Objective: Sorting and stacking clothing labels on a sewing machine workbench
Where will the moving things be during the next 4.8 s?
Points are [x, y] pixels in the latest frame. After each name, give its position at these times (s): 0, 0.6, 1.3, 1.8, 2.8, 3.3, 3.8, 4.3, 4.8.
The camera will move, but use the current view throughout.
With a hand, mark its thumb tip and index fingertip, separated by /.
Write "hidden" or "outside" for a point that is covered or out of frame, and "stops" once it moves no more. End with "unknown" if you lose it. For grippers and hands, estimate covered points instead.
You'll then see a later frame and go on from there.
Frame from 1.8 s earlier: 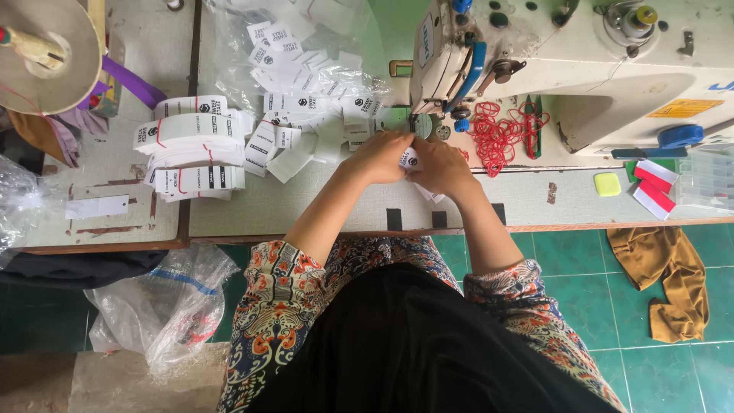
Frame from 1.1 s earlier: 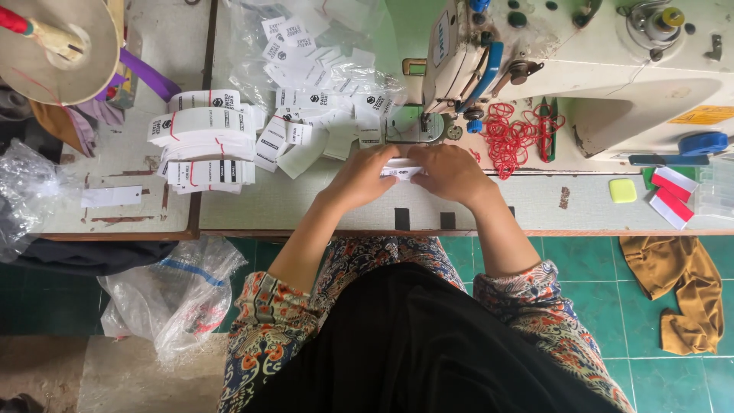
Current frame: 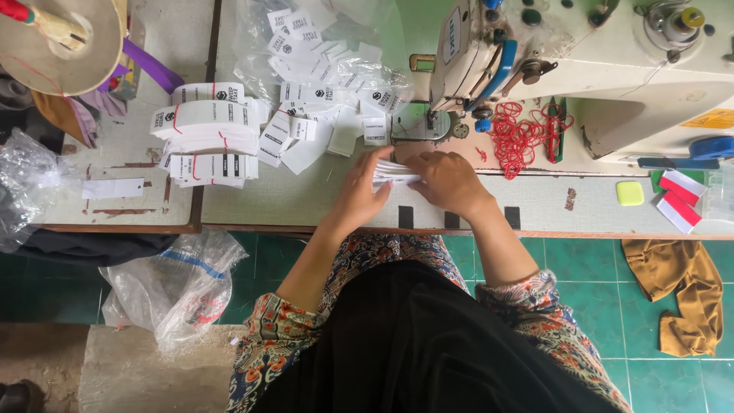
stack of white labels: [396, 173] [405, 182] [413, 178] [395, 177] [402, 178] [376, 143] [396, 179] [380, 178] [388, 174]
left hand: [388, 184]/[394, 148] [385, 192]/[394, 176] [393, 189]/[396, 165] [383, 187]/[383, 172] [386, 185]/[392, 159] [396, 170]/[391, 156] [395, 199]/[394, 156] [385, 187]/[392, 167] [391, 186]/[388, 160]
right hand: [415, 183]/[409, 169] [412, 188]/[408, 171] [403, 183]/[425, 139] [400, 182]/[404, 170] [407, 183]/[404, 169] [386, 178]/[400, 140] [398, 180]/[389, 166] [440, 170]/[426, 142] [452, 168]/[449, 145]

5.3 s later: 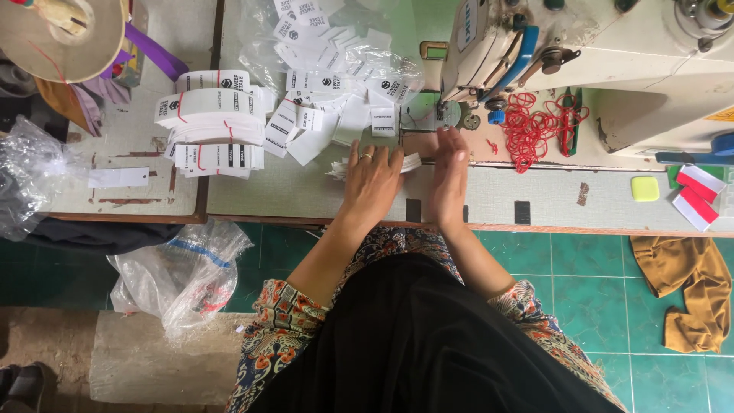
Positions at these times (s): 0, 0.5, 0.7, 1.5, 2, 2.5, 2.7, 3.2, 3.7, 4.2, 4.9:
stack of white labels: [378, 168] [383, 164] [374, 162] [374, 171] [376, 171] [381, 168] [381, 170] [384, 165] [394, 174] stops
left hand: [397, 176]/[397, 151] [385, 177]/[381, 155] [362, 178]/[354, 154] [367, 192]/[359, 162] [370, 188]/[363, 162] [378, 183]/[363, 171] [379, 182]/[364, 172] [375, 180]/[366, 170] [391, 188]/[379, 176] [383, 188]/[378, 175] [382, 184]/[377, 177]
right hand: [463, 158]/[450, 129] [405, 167]/[401, 152] [407, 166]/[401, 154] [407, 170]/[400, 158] [401, 173]/[397, 152] [411, 175]/[412, 136] [432, 158]/[447, 130] [414, 156]/[415, 126] [402, 179]/[395, 167] [419, 167]/[429, 133] [402, 182]/[403, 168]

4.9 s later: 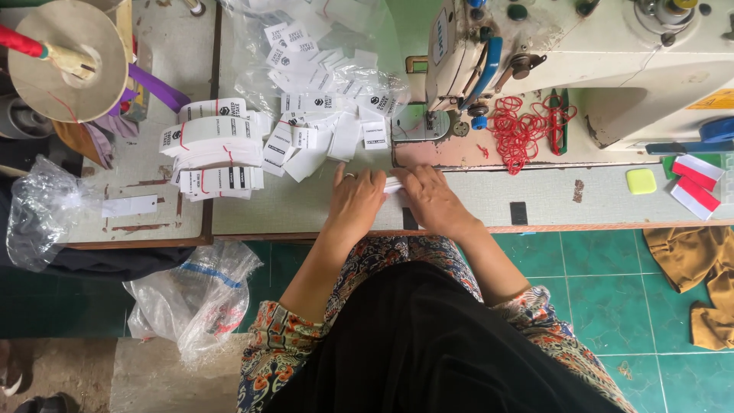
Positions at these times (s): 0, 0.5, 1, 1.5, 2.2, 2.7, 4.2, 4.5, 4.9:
stack of white labels: [391, 185] [399, 184] [395, 186] [395, 185] [397, 177] [397, 186] [379, 205] stops
left hand: [380, 195]/[375, 189] [392, 194]/[382, 188] [393, 199]/[381, 185] [387, 197]/[383, 188] [397, 174]/[395, 175] [391, 174]/[404, 171] [384, 194]/[384, 192] stops
right hand: [399, 192]/[399, 178] [403, 190]/[403, 180] [452, 160]/[448, 135] [393, 191]/[395, 166] [485, 134]/[489, 130] [412, 172]/[407, 168] [389, 186]/[386, 173] [388, 188]/[388, 176] [389, 190]/[388, 183]

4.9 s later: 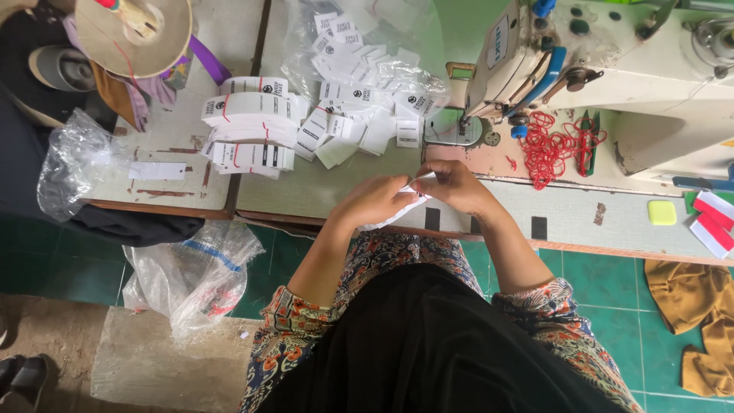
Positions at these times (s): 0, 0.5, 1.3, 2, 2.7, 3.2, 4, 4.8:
stack of white labels: [401, 205] [428, 181] [437, 136] [236, 150] [248, 150] stops
red rubber band: [417, 189] [429, 182] [438, 136] [250, 149] [256, 150] stops
left hand: [412, 194]/[407, 192] [440, 193]/[426, 164] [422, 190]/[386, 139] [399, 187]/[378, 166] [384, 180]/[371, 158] [380, 168]/[372, 151] [372, 145]/[391, 144] [377, 142]/[387, 140]
right hand: [415, 189]/[415, 182] [424, 166]/[426, 175] [457, 137]/[456, 127] [266, 154]/[269, 132] [388, 115]/[403, 90] [402, 117]/[406, 108] [398, 169]/[392, 146] [386, 177]/[399, 152]

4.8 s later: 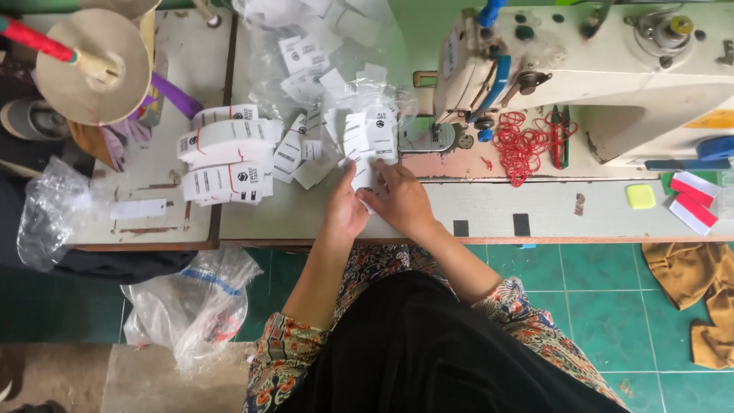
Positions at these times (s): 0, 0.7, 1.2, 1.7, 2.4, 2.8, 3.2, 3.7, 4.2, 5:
loose bunch of white labels: [361, 147] [368, 179] [360, 175] [362, 175] [362, 176] [350, 161] [356, 159] [365, 184] [367, 184] [376, 200]
white printed label: hidden hidden hidden [398, 167] [422, 175] stops
left hand: [351, 157]/[362, 154] [373, 175]/[381, 170] [378, 173]/[373, 167] [381, 172]/[372, 167] [377, 172]/[375, 163] [365, 163]/[373, 160] [377, 157]/[388, 160] [352, 154]/[347, 142] [331, 150]/[345, 138] [374, 169]/[399, 167]
right hand: [364, 191]/[374, 165] [383, 182]/[388, 161] [393, 175]/[395, 173] [410, 172]/[406, 168] [438, 180]/[435, 160] [363, 201]/[369, 176] [381, 183]/[381, 170] [380, 197]/[371, 184] [374, 202]/[370, 174] [389, 190]/[378, 163]

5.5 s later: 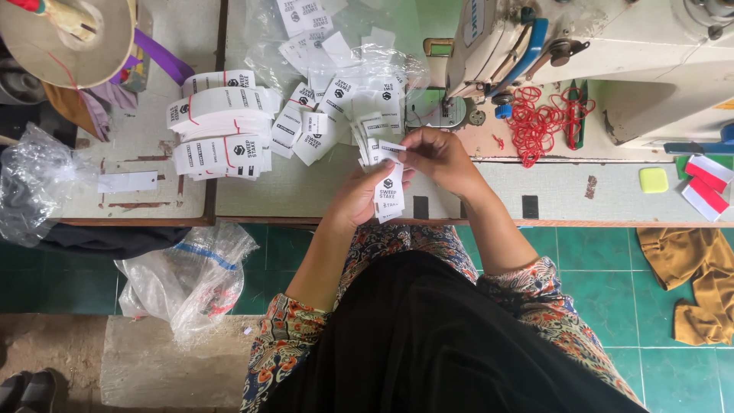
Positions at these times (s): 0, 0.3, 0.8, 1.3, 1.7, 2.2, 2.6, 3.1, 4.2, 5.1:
loose bunch of white labels: [382, 178] [380, 171] [371, 165] [377, 158] [387, 172] [390, 168] [380, 163] [384, 162] [382, 170] [388, 165]
white printed label: [391, 161] [425, 140] [430, 150] [427, 148] [425, 148] [423, 148] [423, 148] hidden hidden hidden
white printed label: hidden hidden hidden hidden [395, 172] [402, 176] [446, 146] [423, 144] hidden hidden
white printed label: hidden hidden hidden hidden hidden hidden hidden [393, 167] [434, 153] hidden
left hand: [394, 163]/[405, 162] [389, 151]/[396, 147] [377, 155]/[382, 138] [384, 154]/[386, 134] [397, 167]/[402, 149] [399, 164]/[406, 159] [390, 160]/[394, 143] [402, 165]/[403, 152] [389, 158]/[397, 151] [398, 163]/[401, 156]
right hand: [401, 161]/[400, 152] [436, 130]/[430, 126] [421, 149]/[443, 112] [419, 162]/[425, 138] [402, 154]/[391, 137] [406, 159]/[405, 153] [446, 131]/[444, 126] [399, 142]/[394, 123] [436, 141]/[434, 129] [398, 151]/[390, 137]

